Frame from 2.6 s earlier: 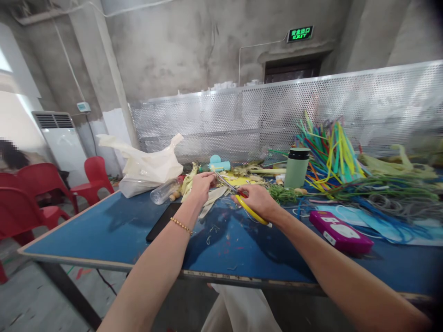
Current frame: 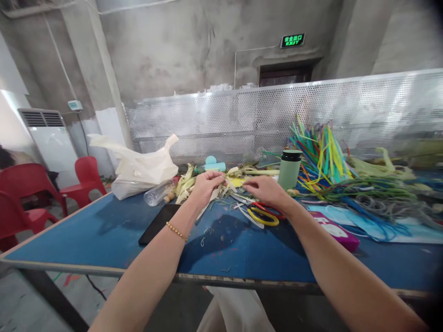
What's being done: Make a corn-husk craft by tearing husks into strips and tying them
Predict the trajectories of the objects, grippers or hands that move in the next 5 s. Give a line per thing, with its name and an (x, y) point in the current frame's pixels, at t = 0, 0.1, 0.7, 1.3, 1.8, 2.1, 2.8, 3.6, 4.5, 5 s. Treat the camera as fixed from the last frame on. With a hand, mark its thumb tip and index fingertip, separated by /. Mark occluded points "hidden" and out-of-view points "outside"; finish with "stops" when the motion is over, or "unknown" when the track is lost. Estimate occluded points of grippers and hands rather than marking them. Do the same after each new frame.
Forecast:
small knotted corn-husk craft: (226, 183) (232, 184) (239, 188) (237, 190) (237, 193) (238, 194) (234, 183) (235, 186) stops
left hand: (229, 178)/(226, 177) (232, 181)/(230, 180) (240, 193)/(240, 188) (241, 190)/(237, 195) (237, 191)/(235, 195) (237, 189)/(234, 194) (238, 190)/(232, 192) (237, 189)/(234, 187) (234, 189)/(228, 191) (235, 187)/(231, 187)
right hand: (246, 189)/(246, 194) (240, 179)/(241, 189) (239, 181)/(245, 189) (234, 187)/(242, 192) (237, 193)/(244, 197) (240, 193)/(247, 196) (246, 172)/(247, 182) (237, 188)/(242, 194) (236, 195)/(241, 197) (234, 189)/(236, 192)

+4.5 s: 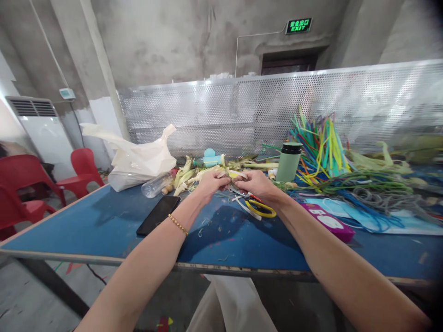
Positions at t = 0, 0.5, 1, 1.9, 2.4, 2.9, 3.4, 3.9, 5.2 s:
scissors with yellow and red handles: (254, 202) (254, 202) (254, 202) (254, 202) (254, 202) (254, 202) (254, 202) (253, 202) (247, 182)
small knotted corn-husk craft: (231, 180) (231, 178) (233, 179) (234, 183) (232, 184) (236, 180) (229, 181) (226, 176) (214, 172)
left hand: (233, 181)/(227, 183) (234, 180)/(230, 179) (237, 183)/(232, 180) (235, 191)/(225, 192) (238, 183)/(233, 182) (239, 185)/(236, 185) (230, 179)/(227, 177) (227, 174)/(224, 172) (214, 170)/(213, 169)
right hand: (235, 187)/(240, 189) (233, 181)/(235, 184) (236, 185)/(241, 190) (236, 187)/(242, 190) (235, 188)/(241, 193) (236, 175)/(241, 182) (244, 180)/(251, 188) (253, 203)/(248, 202) (236, 183)/(241, 186)

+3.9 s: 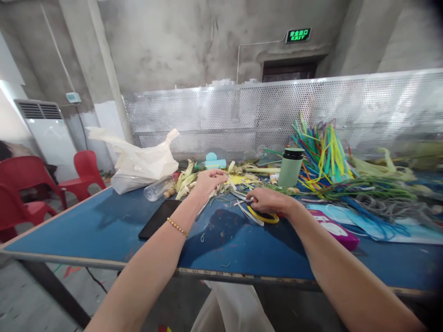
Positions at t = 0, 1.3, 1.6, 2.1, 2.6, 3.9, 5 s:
scissors with yellow and red handles: (255, 207) (250, 187) (248, 189) (248, 188) (248, 188) (250, 204) (247, 190)
small knotted corn-husk craft: (228, 181) (216, 176) (219, 179) (220, 179) (220, 179) (223, 183) (197, 164)
left hand: (230, 178)/(227, 176) (216, 174)/(215, 173) (221, 178)/(221, 177) (220, 180)/(221, 177) (220, 180)/(221, 177) (228, 180)/(225, 175) (201, 162)/(198, 160)
right hand: (255, 207)/(250, 207) (239, 188)/(243, 191) (235, 193)/(239, 189) (234, 193)/(238, 189) (234, 192)/(238, 190) (249, 204)/(247, 199) (239, 193)/(237, 186)

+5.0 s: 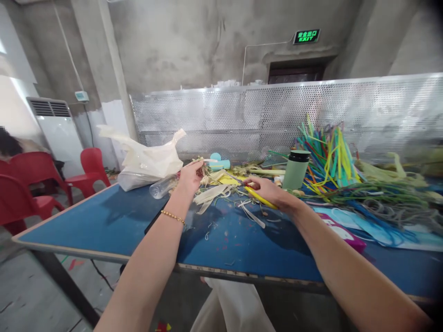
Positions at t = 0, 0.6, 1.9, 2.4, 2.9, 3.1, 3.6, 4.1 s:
scissors with yellow and red handles: (252, 191) (250, 189) (259, 178) (254, 177) (251, 182) stops
small knotted corn-husk craft: (202, 164) (217, 175) (227, 179) (228, 181) (242, 193) stops
left hand: (206, 162)/(203, 160) (220, 172)/(217, 170) (230, 179)/(226, 177) (232, 180)/(228, 179) (243, 199)/(243, 196) (242, 199)/(241, 197) (241, 197)/(239, 195) (240, 195)/(239, 193)
right hand: (244, 194)/(242, 187) (234, 190)/(240, 190) (243, 176)/(250, 176) (242, 182)/(248, 173) (239, 188)/(242, 176) (240, 187)/(243, 177) (240, 189)/(242, 177) (242, 184)/(244, 179)

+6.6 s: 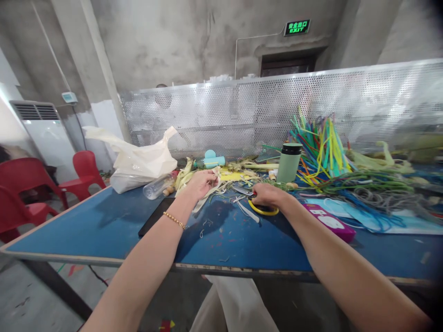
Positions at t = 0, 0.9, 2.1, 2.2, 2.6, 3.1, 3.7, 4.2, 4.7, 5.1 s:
small knotted corn-husk craft: (217, 178) (237, 183) (237, 185) (237, 186) (234, 181) stops
left hand: (220, 180)/(218, 174) (240, 185)/(237, 185) (240, 191)/(233, 192) (239, 193)/(231, 194) (237, 185)/(231, 186) (238, 185)/(234, 185) (238, 188)/(233, 184) (233, 185)/(230, 183) (233, 185)/(230, 185) (234, 186)/(230, 187)
right hand: (257, 203)/(255, 200) (239, 177)/(240, 181) (239, 183)/(245, 188) (239, 185)/(246, 190) (235, 178)/(239, 188) (237, 184)/(239, 188) (235, 189)/(237, 192) (237, 185)/(238, 189) (238, 186)/(238, 190) (234, 189)/(236, 192)

